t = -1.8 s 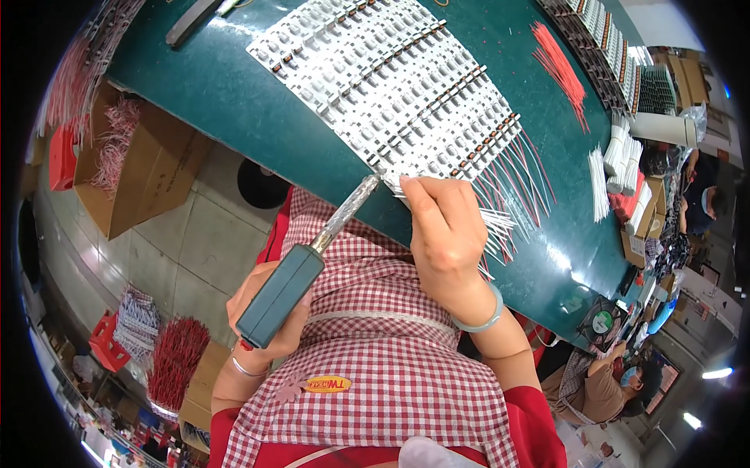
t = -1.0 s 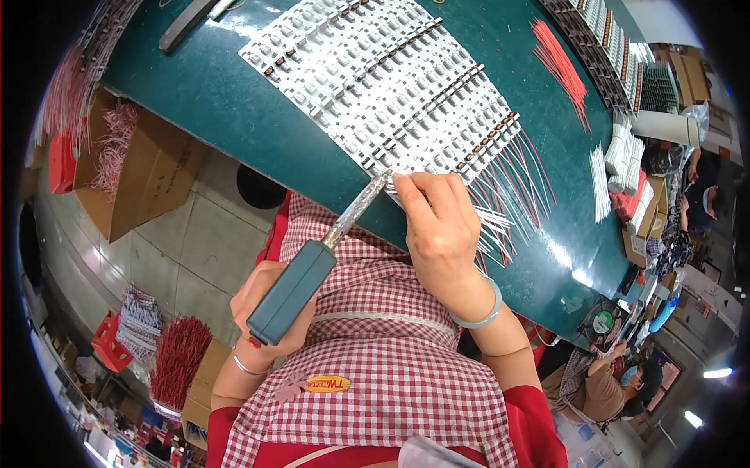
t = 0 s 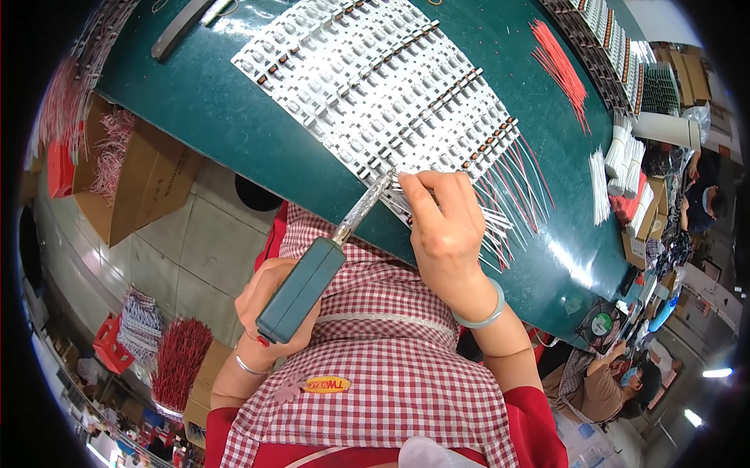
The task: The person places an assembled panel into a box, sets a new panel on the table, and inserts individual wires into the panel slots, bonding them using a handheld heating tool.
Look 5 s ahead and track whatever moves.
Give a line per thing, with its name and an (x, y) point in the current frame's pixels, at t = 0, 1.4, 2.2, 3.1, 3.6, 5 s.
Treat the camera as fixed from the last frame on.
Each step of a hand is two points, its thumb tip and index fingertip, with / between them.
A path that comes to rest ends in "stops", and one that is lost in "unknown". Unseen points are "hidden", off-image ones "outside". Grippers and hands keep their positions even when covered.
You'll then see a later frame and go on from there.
dark green soldering gun: (318, 263) (325, 256) (330, 249) (325, 245) (341, 234) (351, 220)
bunch of white wires: (490, 216) (498, 210) (505, 203) (515, 194) (513, 192) (516, 187)
left hand: (314, 284)/(308, 267) (323, 281)/(317, 263) (327, 273)/(323, 252) (327, 268)/(323, 245) (337, 262)/(333, 240) (344, 253)/(340, 230)
right hand: (417, 206)/(411, 174) (425, 197)/(421, 164) (434, 190)/(430, 156) (443, 187)/(441, 152) (438, 183)/(438, 150) (447, 177)/(445, 143)

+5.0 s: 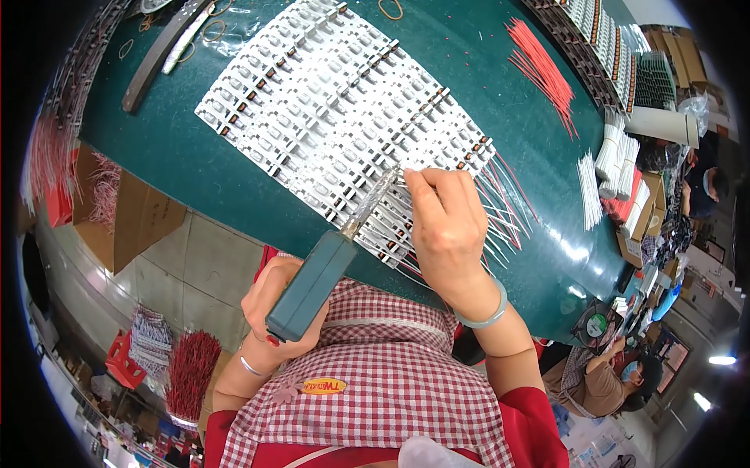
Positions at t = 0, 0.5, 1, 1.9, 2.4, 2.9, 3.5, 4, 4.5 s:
dark green soldering gun: (327, 255) (319, 259) (331, 246) (331, 240) (339, 235) (337, 239) (333, 238) (328, 243) (307, 228)
bunch of white wires: (491, 211) (498, 210) (497, 202) (504, 195) (503, 195) (503, 195) (504, 196) (503, 196) (511, 192)
left hand: (323, 286)/(317, 266) (321, 287)/(318, 269) (329, 278)/(325, 259) (331, 273)/(330, 257) (333, 270)/(332, 252) (333, 274)/(329, 260) (335, 267)/(336, 253) (332, 272)/(327, 258) (331, 277)/(312, 238)
right hand: (420, 203)/(415, 171) (424, 203)/(418, 170) (424, 196)/(421, 161) (435, 185)/(432, 152) (431, 187)/(429, 153) unknown

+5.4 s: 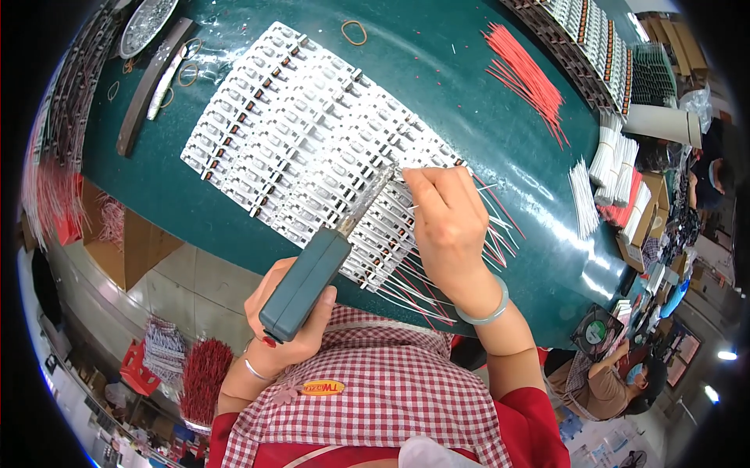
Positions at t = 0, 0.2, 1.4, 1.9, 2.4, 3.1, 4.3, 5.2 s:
dark green soldering gun: (321, 254) (325, 252) (332, 242) (316, 251) (324, 232) (340, 229) (327, 222) (339, 220)
bunch of white wires: (489, 202) (487, 202) (490, 197) (491, 195) (495, 173) (494, 174) (513, 183) (500, 174)
left hand: (327, 292)/(320, 274) (328, 290)/(322, 274) (331, 282)/(330, 267) (323, 290)/(318, 270) (329, 278)/(323, 253) (336, 271)/(334, 256) (332, 269)/(325, 246) (338, 267)/(335, 249)
right hand: (421, 199)/(414, 171) (416, 201)/(412, 172) (427, 188)/(415, 162) (422, 192)/(420, 159) (433, 182)/(429, 148) (430, 182)/(426, 152) (448, 172)/(443, 144) (439, 166)/(432, 143)

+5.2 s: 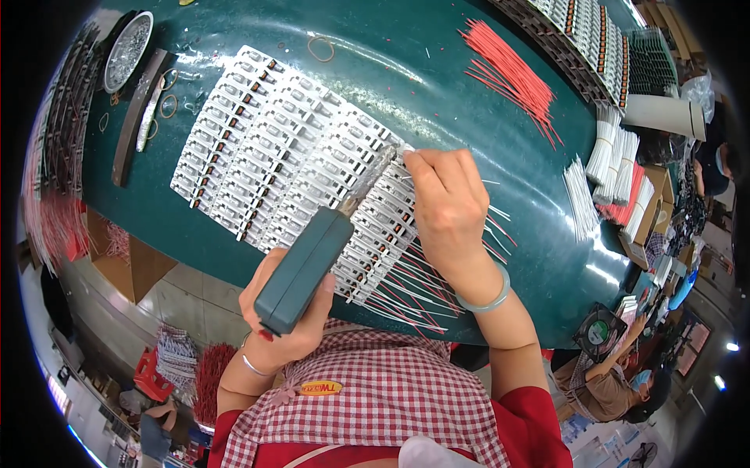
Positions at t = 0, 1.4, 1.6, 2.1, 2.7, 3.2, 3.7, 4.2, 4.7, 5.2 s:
dark green soldering gun: (322, 238) (274, 238) (279, 237) (278, 239) (280, 239) (323, 220) (337, 217) (317, 230) (314, 228) (338, 216)
bunch of red wires: hidden (491, 48) (491, 46) (562, 73) (545, 163) (499, 197) (499, 201) (500, 202) (523, 214) (501, 196)
left hand: (324, 282)/(319, 266) (295, 281)/(277, 255) (300, 282)/(280, 254) (302, 283)/(286, 262) (303, 292)/(281, 259) (330, 271)/(321, 252) (336, 267)/(331, 251) (329, 277)/(318, 256) (325, 276)/(315, 259) (336, 267)/(329, 249)
right hand: (421, 177)/(411, 155) (494, 54)/(493, 45) (493, 54)/(492, 43) (486, 97)/(477, 93) (457, 143)/(448, 125) (431, 180)/(423, 150) (430, 182)/(423, 150) (431, 181)/(423, 151) (452, 187)/(445, 160) (433, 181)/(424, 148)

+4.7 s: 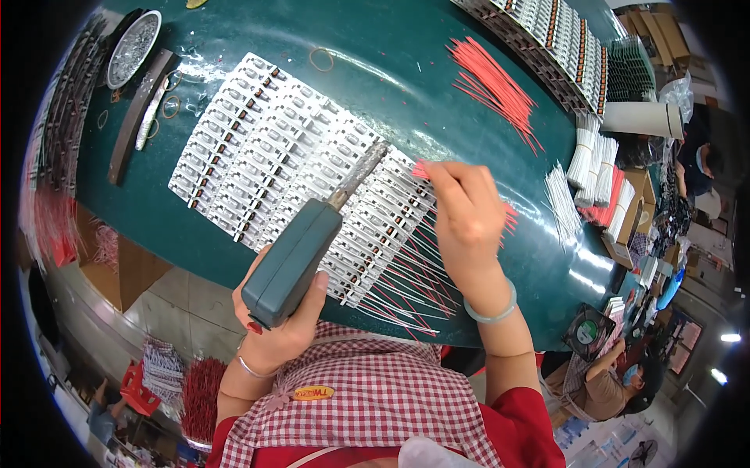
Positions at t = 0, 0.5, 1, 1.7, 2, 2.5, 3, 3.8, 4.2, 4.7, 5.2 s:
dark green soldering gun: (309, 230) (333, 218) (303, 228) (279, 228) (272, 235) (306, 239) (325, 232) (303, 248) (312, 249) stops
bunch of red wires: (507, 214) (486, 199) (493, 197) (504, 194) (539, 211) (476, 194) (474, 200) (471, 210) stops
left hand: (319, 277)/(310, 260) (330, 269)/(324, 250) (320, 273)/(308, 252) (302, 274)/(284, 251) (295, 285)/(272, 252) (313, 281)/(304, 263) (322, 276)/(315, 260) (311, 290)/(302, 267) (313, 291)/(307, 271) stops
right hand: (440, 191)/(434, 165) (422, 187)/(414, 156) unknown

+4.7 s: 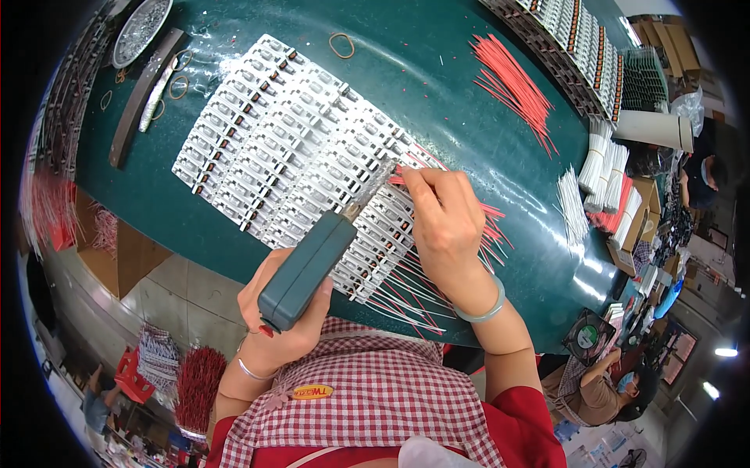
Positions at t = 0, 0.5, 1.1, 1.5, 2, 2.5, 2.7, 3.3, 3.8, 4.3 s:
dark green soldering gun: (326, 240) (324, 240) (327, 239) (308, 246) (312, 250) (320, 250) (303, 258) (307, 261) (308, 265) (294, 273)
bunch of red wires: (487, 214) (486, 212) (485, 212) (486, 214) (484, 222) (481, 222) (482, 223) (476, 221) (476, 221) (470, 229)
left hand: (323, 283)/(316, 264) (321, 283)/(315, 265) (320, 283)/(313, 270) (314, 288)/(306, 269) (314, 293)/(307, 273) (315, 291)/(310, 278) (308, 298)/(302, 283) (311, 301)/(303, 283) (310, 303)/(303, 291) (302, 308)/(293, 289)
right hand: (417, 200)/(412, 168) (417, 197)/(412, 169) (416, 195)/(412, 169) (415, 195)/(413, 169) (413, 208)/(409, 177) (412, 208)/(406, 177) (411, 209)/(408, 177) (405, 217)/(400, 187) (406, 212)/(395, 186) (398, 214)/(389, 199)

